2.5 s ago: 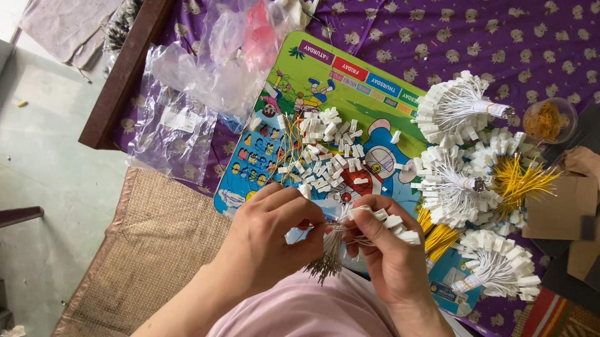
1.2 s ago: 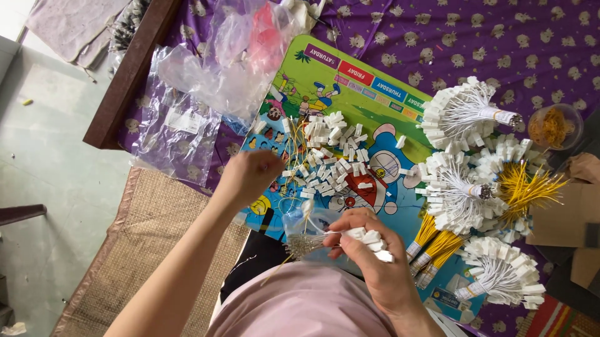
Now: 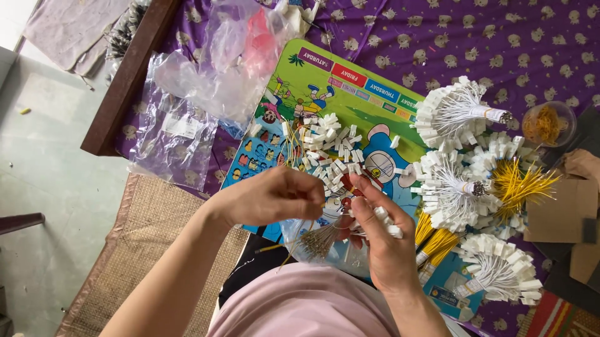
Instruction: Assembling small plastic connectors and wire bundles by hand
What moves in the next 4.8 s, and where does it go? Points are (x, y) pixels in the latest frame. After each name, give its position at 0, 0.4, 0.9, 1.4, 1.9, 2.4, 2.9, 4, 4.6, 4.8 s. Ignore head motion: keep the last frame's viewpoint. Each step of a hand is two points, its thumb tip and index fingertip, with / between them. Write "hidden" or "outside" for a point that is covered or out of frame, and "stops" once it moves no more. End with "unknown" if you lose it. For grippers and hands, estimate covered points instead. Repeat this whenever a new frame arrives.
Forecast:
white wire bundle with connectors: (333, 232) (337, 241) (334, 243) (344, 238) (347, 229) (339, 230) (332, 230) (330, 234) (335, 232) (336, 232)
thin yellow wire: (298, 239) (306, 256) (306, 267) (300, 265) (303, 274) (290, 279) (282, 282) (273, 262) hidden hidden
left hand: (317, 211)/(311, 216) (314, 236)/(311, 238) (307, 250)/(309, 250) (341, 236)/(337, 236) (322, 237)/(317, 242) (318, 248)/(314, 254) (324, 242)/(320, 253) (326, 238)/(313, 247) (322, 225)/(324, 234) (323, 232)/(323, 235)
right hand: (354, 202)/(351, 178) (363, 213)/(351, 204) (362, 215)/(353, 195) (361, 217)/(353, 215) (364, 217)/(348, 215) (363, 224)/(350, 215) (349, 231)/(344, 228) (351, 231)/(346, 220) (351, 227)/(347, 215) (348, 226)/(344, 213)

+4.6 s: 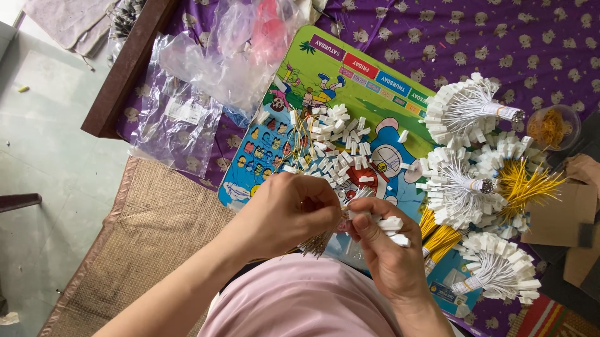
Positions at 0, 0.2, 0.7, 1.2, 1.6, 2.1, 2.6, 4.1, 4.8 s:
white wire bundle with connectors: (343, 223) (345, 223) (330, 221) (321, 237) (331, 227) (330, 224) (338, 223) (356, 228) (375, 227)
thin yellow wire: hidden hidden hidden hidden (304, 134) (307, 128) (317, 148) (349, 202) (362, 225)
left hand: (333, 215)/(335, 223) (334, 221)/(334, 225) (317, 193)/(313, 198) (277, 132)/(279, 142) (293, 116)/(293, 118) (313, 103)/(314, 100) (321, 127)/(338, 114) (344, 215)/(344, 217) (364, 216)/(351, 228)
right hand: (360, 218)/(356, 206) (357, 218)/(353, 205) (345, 223)/(348, 203) (328, 235)/(330, 225) (342, 223)/(342, 220) (344, 215)/(341, 212) (354, 209)/(350, 199) (387, 212)/(372, 209) (377, 213)/(372, 210)

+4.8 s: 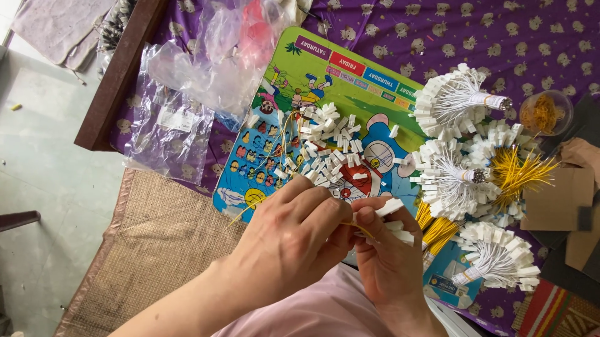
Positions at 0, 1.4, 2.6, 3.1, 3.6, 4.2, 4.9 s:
white wire bundle with connectors: (364, 225) (344, 200) (338, 205) (339, 205) (336, 199) (340, 196) (346, 188)
thin yellow wire: (349, 224) (326, 188) hidden hidden hidden hidden hidden
left hand: (348, 215)/(336, 227) (336, 220)/(337, 221) (307, 174)/(303, 181) (288, 122)/(291, 130) (288, 133)/(287, 139) (328, 171)/(325, 180) (336, 189)/(333, 190)
right hand: (365, 211)/(361, 208) (384, 200)/(378, 197) (355, 219)/(350, 207) (357, 213)/(358, 197) (356, 201)/(357, 185) (361, 194)/(360, 181) (362, 191)/(356, 186)

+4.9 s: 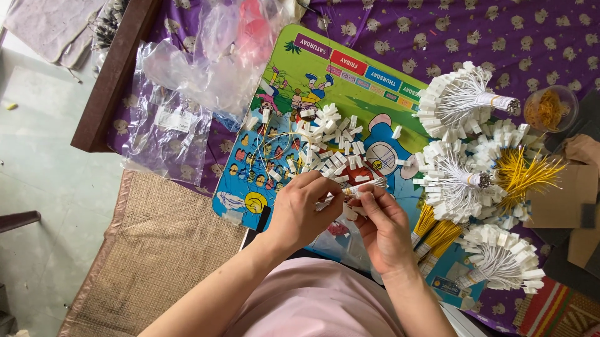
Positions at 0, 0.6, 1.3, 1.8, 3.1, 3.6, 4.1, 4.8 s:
left hand: (341, 194)/(338, 195) (344, 198)/(335, 203) (346, 200)/(345, 203) (350, 184)/(349, 195) (241, 171)/(248, 166) (242, 180)/(235, 182) (257, 193)/(268, 190) (336, 205)/(331, 203)
right hand: (367, 195)/(361, 190) (363, 199)/(356, 190) (360, 201)/(355, 184) (334, 207)/(352, 184) (364, 191)/(374, 190) (365, 193)/(367, 188) (365, 193)/(366, 187) (361, 201)/(356, 193)

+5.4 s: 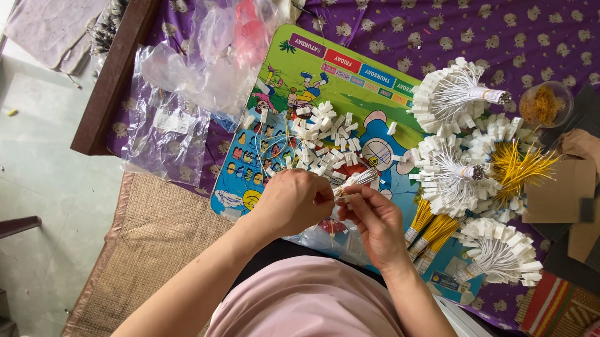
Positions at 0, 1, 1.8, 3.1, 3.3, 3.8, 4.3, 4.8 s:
white wire bundle with connectors: (351, 184) (327, 196) (331, 196) (357, 198) (355, 196) (358, 193) (350, 191) (331, 185)
left hand: (332, 204)/(320, 210) (279, 124)/(283, 133) (284, 133)/(284, 138) (337, 194)/(335, 193) (339, 194)/(336, 193) (351, 198)/(344, 199) (338, 179)/(338, 178) (323, 163)/(321, 161)
right hand: (356, 198)/(347, 190) (352, 202)/(350, 184) (346, 191)/(337, 193) (358, 196)/(360, 180) (359, 196)/(363, 181) (355, 197)/(357, 185) (366, 194)/(364, 181) (336, 196)/(333, 188)

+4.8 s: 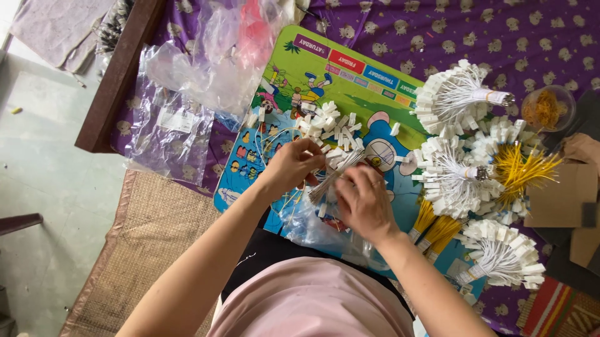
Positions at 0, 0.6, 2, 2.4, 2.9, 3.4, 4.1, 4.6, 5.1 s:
white wire bundle with connectors: (337, 172) (344, 161) (344, 161) (344, 161) (344, 161) (344, 161) (344, 161) (344, 161) (349, 200)
thin yellow wire: hidden hidden (253, 149) (295, 171) (314, 179) (302, 175) (308, 173) (313, 179) hidden
wire with white connector: hidden (323, 203) (335, 199) (335, 185) (335, 186) (350, 194) (345, 191) (345, 196) (369, 214)
left hand: (327, 160)/(325, 158) (285, 152)/(282, 156) (250, 147)/(248, 143) (293, 174)/(293, 170) (325, 188)/(325, 185) (334, 194)/(328, 197) (339, 191)/(334, 199) (344, 196)/(338, 203) (286, 144)/(284, 142)
right hand: (339, 194)/(337, 185) (322, 210)/(324, 199) (329, 200)/(333, 200) (341, 189)/(338, 184) (346, 189)/(338, 184) (350, 196)/(347, 189) (355, 193)/(339, 186) (355, 195)/(341, 188) (379, 208)/(370, 210)

